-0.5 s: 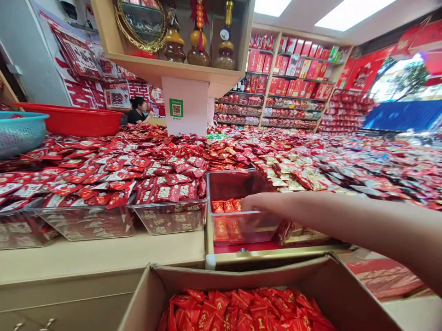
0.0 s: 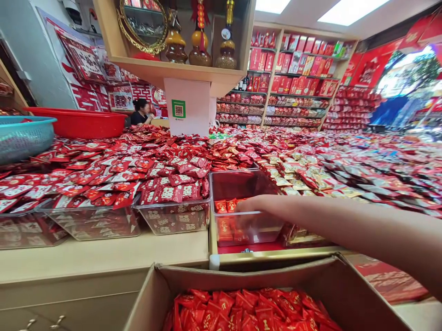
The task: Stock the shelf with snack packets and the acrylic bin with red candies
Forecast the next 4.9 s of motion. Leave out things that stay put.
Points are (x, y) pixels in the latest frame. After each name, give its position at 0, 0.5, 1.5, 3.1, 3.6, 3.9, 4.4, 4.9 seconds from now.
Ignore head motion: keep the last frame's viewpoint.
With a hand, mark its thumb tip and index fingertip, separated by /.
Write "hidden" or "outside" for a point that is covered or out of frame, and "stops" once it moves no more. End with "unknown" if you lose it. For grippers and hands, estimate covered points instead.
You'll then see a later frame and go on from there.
red candy packet with gold lettering: hidden hidden outside (248, 203) (248, 203) (248, 204) (252, 207) (252, 207)

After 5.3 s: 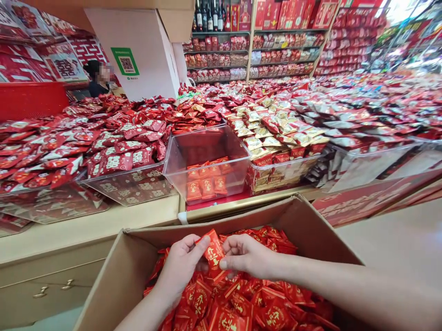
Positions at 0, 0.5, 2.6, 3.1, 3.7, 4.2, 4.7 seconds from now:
red candy packet with gold lettering: (213, 250) (202, 245) (212, 165) hidden hidden hidden hidden
red candy packet with gold lettering: hidden hidden hidden hidden (219, 251) (225, 251) (248, 245)
left hand: (212, 239)/(212, 251) (198, 232)/(201, 243) (200, 247)/(203, 247) (208, 276)/(213, 269) (223, 258)/(228, 249) (227, 270)/(228, 251) (212, 281)/(216, 283)
right hand: (216, 269)/(223, 261) (221, 263)/(219, 264) (208, 185)/(213, 181) (207, 175)/(207, 174) (228, 240)/(223, 237) (223, 238)/(230, 240) (248, 251)/(248, 250)

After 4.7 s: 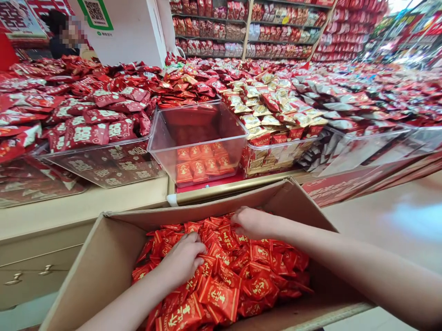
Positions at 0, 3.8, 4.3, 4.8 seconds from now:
red candy packet with gold lettering: (238, 225) (180, 146) (164, 146) (168, 149)
right hand: (238, 231)/(238, 230) (181, 142)/(178, 144) (180, 158)/(175, 156) (182, 164)/(179, 161)

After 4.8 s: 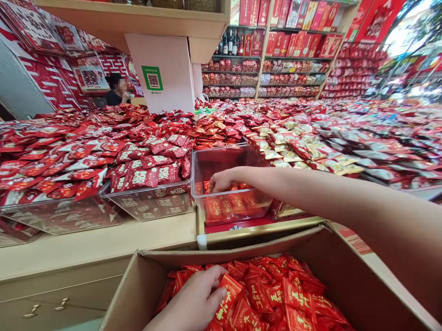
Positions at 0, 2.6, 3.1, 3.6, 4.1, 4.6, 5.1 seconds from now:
red candy packet with gold lettering: hidden hidden hidden hidden (257, 329) (253, 294) (253, 285)
left hand: (225, 289)/(230, 279) (232, 330)/(240, 318) unknown

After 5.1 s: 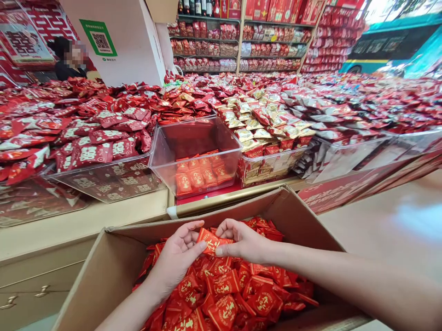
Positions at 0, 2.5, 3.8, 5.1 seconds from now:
left hand: (209, 241)/(204, 224) (210, 289)/(204, 296) (207, 240)/(205, 235) unknown
right hand: (215, 255)/(220, 237) (178, 137)/(171, 137) (210, 270)/(217, 261) unknown

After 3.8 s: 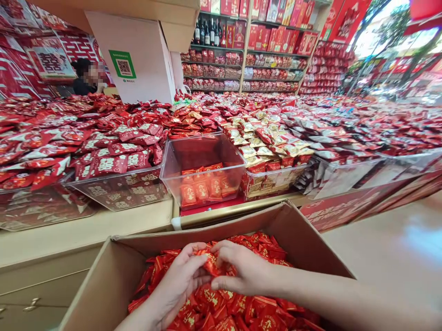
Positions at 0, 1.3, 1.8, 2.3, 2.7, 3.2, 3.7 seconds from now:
red candy packet with gold lettering: hidden hidden hidden hidden (205, 286) (214, 256) (208, 258)

